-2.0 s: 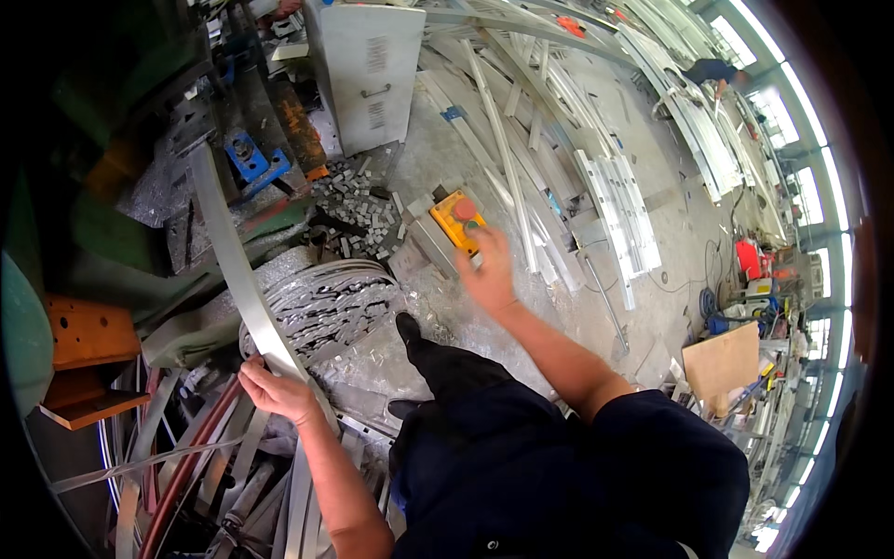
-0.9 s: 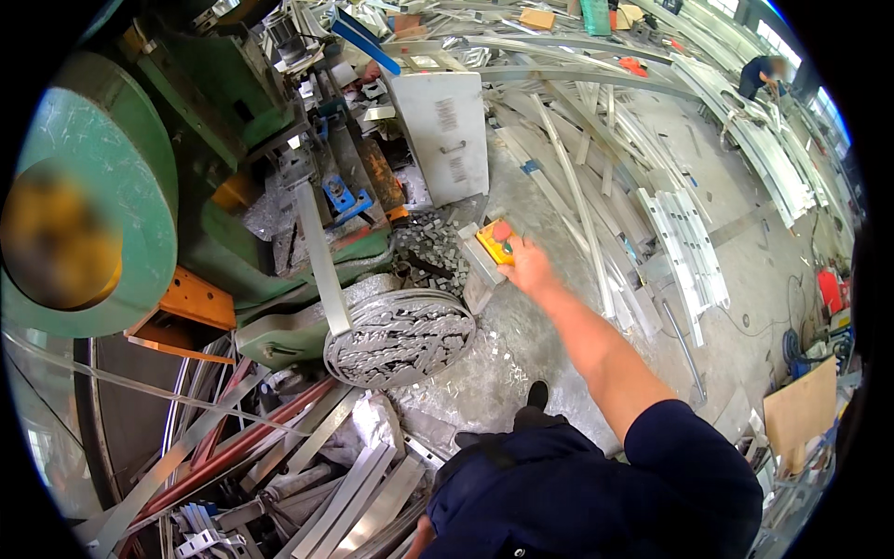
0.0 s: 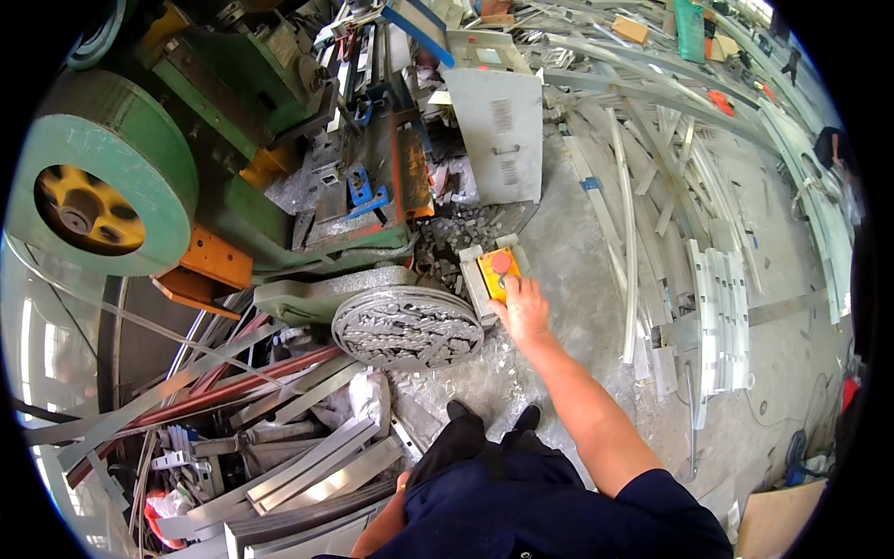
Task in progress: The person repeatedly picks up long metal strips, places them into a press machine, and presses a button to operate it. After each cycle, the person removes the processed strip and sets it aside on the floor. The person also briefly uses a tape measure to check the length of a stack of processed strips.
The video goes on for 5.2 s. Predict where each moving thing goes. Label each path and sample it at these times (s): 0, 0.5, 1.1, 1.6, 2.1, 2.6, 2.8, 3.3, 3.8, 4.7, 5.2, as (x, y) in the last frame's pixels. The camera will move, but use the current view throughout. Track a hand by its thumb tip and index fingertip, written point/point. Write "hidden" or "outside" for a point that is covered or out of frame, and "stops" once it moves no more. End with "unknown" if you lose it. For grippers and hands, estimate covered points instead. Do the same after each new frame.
long silver metal strip: (298, 205) (298, 205) (298, 205) (298, 205) (298, 205) (298, 205) (298, 205) (298, 205) (300, 212) (309, 266) (312, 290)
left hand: (417, 474)/(415, 473) (426, 450)/(423, 449) (428, 445)/(425, 444) (427, 449)/(425, 448) (422, 454)/(420, 454) (421, 453)/(420, 453) (422, 452)/(420, 451) (324, 348)/(334, 359) (354, 270)/(328, 265) (347, 301)/(335, 301) (348, 332)/(330, 327)
right hand: (494, 304)/(509, 283) (499, 303)/(513, 280) (499, 303)/(517, 278) (500, 302)/(515, 278) (501, 302)/(516, 279) (502, 301)/(518, 278) (502, 302)/(518, 277) (505, 299)/(525, 276) (552, 506)/(571, 506) (570, 535)/(572, 535) (575, 537)/(580, 533)

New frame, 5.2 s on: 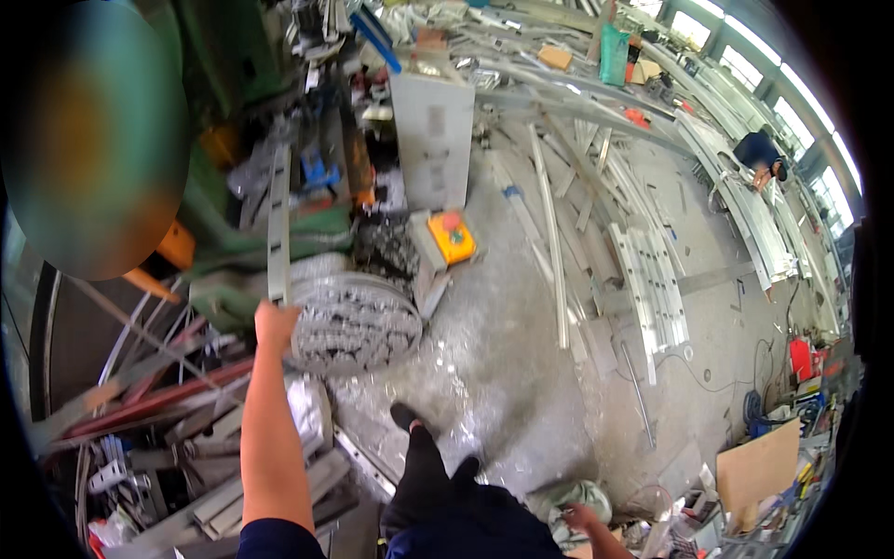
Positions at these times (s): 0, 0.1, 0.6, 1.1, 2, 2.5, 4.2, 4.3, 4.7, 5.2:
long silver metal strip: (278, 226) (280, 227) (240, 215) (250, 188) (262, 322) (534, 245) hidden hidden hidden hidden
long silver metal strip: hidden hidden hidden hidden hidden hidden (280, 461) (280, 461) (256, 492) (254, 467)
left hand: (296, 310)/(276, 308) (293, 320)/(275, 323) (319, 342)/(315, 331) (309, 311)/(305, 302) (339, 491)/(330, 478) (477, 445)/(459, 417) (443, 487)/(427, 493) (421, 497)/(405, 502) (243, 527)/(228, 534) (260, 495)/(258, 508)
right hand: (564, 510)/(567, 505) (573, 477)/(579, 470) (273, 280)/(300, 265) (273, 275)/(282, 269) (285, 450)/(293, 432) (490, 303)/(514, 289) (592, 394)/(591, 386) (590, 392)/(588, 385) (530, 405)/(529, 398) (442, 419)/(444, 409)

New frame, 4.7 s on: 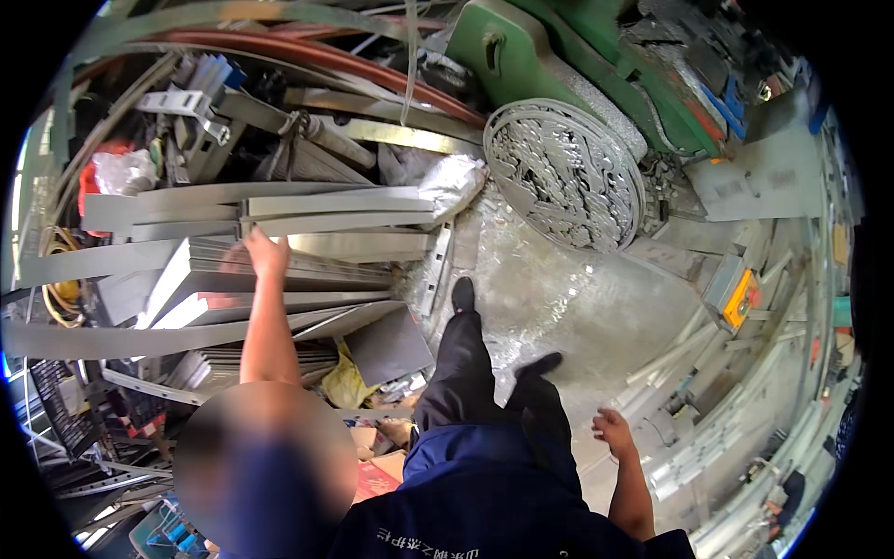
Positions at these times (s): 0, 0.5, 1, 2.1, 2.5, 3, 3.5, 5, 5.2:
long silver metal strip: (342, 221) (387, 224) (574, 197) (702, 128) (710, 95) (716, 101) (729, 110) hidden hidden
left hand: (286, 236)/(262, 228) (356, 249)/(338, 257) (305, 284)/(296, 261) (561, 228)/(567, 225) (630, 140)/(636, 145) (630, 121)/(634, 134) (607, 111)/(607, 117) (563, 274)/(544, 269) (558, 254)/(540, 249)
right hand: (599, 420)/(601, 412) (565, 361)/(571, 352) (564, 176)/(547, 167) (601, 170)/(620, 173) (647, 113)/(655, 116) (666, 130)/(681, 137) (711, 302)/(726, 307) stops

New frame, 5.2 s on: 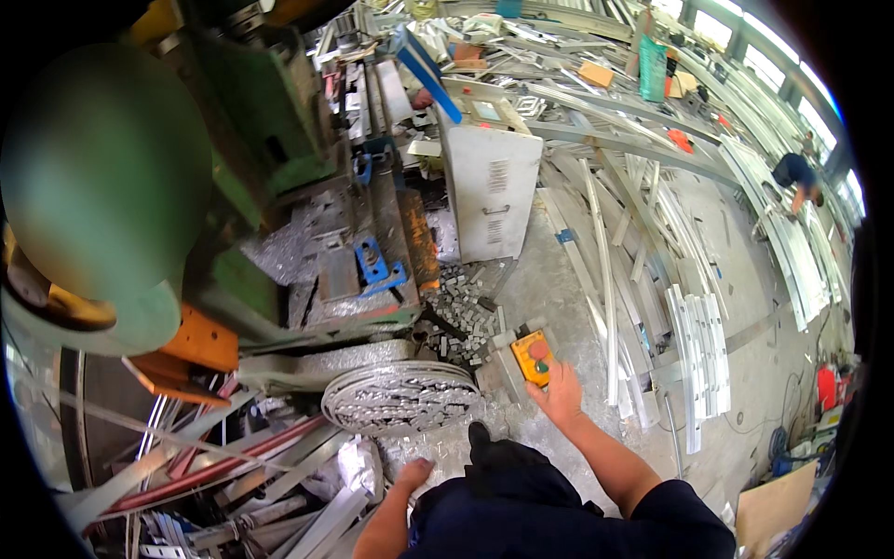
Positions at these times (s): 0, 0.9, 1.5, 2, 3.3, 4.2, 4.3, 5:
long silver metal strip: hidden hidden (292, 351) (292, 351) (292, 351) (360, 311) (376, 328) (370, 303)
left hand: (434, 463)/(427, 467) (423, 539)/(419, 538) (416, 524)/(416, 527) (408, 516)/(409, 519) (383, 496)/(385, 503) (362, 362)/(336, 360) (366, 400)/(345, 396) (371, 419)/(350, 412)
right hand: (532, 386)/(546, 366) (533, 370)/(549, 348) (534, 372)/(549, 353) (533, 374)/(548, 355) (534, 379)/(551, 364) (546, 478)/(552, 477) (537, 475)/(541, 474) (366, 361)/(367, 364)

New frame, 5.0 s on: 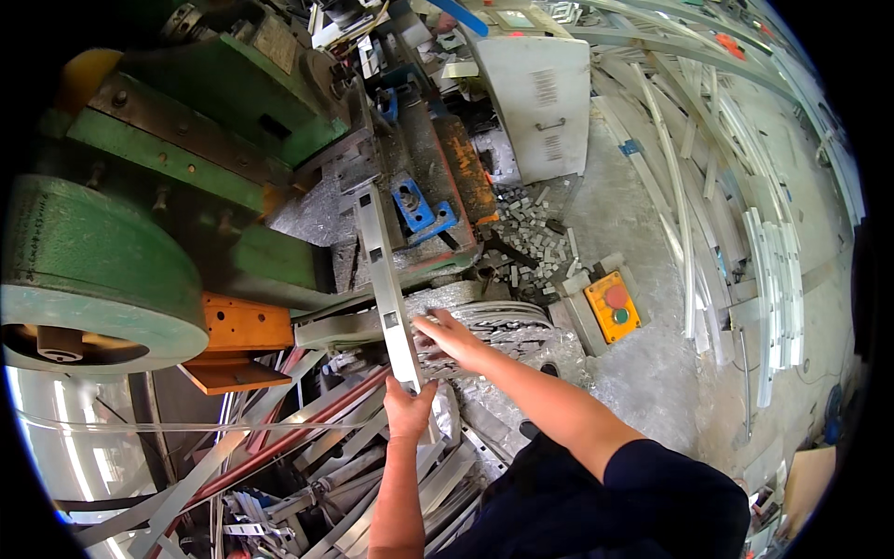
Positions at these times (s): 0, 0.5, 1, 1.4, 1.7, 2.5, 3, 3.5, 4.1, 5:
long silver metal strip: (387, 293) (373, 320) (399, 401) (382, 342) (382, 310) (380, 304) (398, 495) (724, 421) (777, 288) hidden
left hand: (434, 383)/(412, 377) (439, 388)/(416, 381) (449, 423)/(427, 417) (463, 439)/(433, 422) (448, 429)/(425, 411) (434, 382)/(416, 362) outside (608, 526)/(600, 500) (585, 537)/(576, 542) (473, 544)/(454, 544)
right hand: (422, 321)/(427, 319) (375, 304)/(381, 306) (383, 345)/(392, 349) (393, 350)/(401, 350) (384, 340)/(391, 342) (370, 292)/(377, 294) outside/(422, 554) (675, 436)/(704, 406) (763, 327)/(775, 312) (701, 435)/(705, 422)

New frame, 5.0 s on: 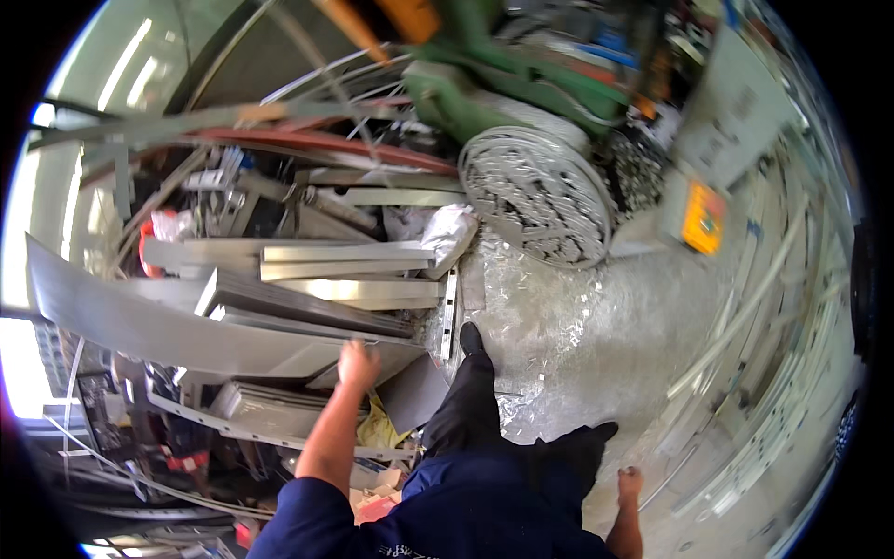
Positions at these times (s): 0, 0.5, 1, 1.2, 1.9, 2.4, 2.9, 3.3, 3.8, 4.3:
long silver metal strip: (346, 257) (324, 244) (333, 235) (341, 210) (519, 98) (548, 75) (551, 60) (559, 57) stops
left hand: (379, 351)/(363, 338) (301, 254)/(284, 244) (305, 253)/(312, 248) (239, 275)/(251, 266) (430, 239)/(432, 229) (473, 170)/(477, 168) (492, 114)/(495, 122) (431, 294)/(433, 294) (507, 324)/(510, 326) (655, 387)/(646, 373)
right hand: (618, 469)/(629, 463) (611, 409)/(622, 404) (477, 330)/(490, 322) (404, 239)/(411, 245) (539, 71)/(537, 89) (552, 66)/(560, 81) (655, 299)/(664, 297) (576, 418)/(578, 417) (618, 468)/(620, 463) (614, 504)/(612, 500)

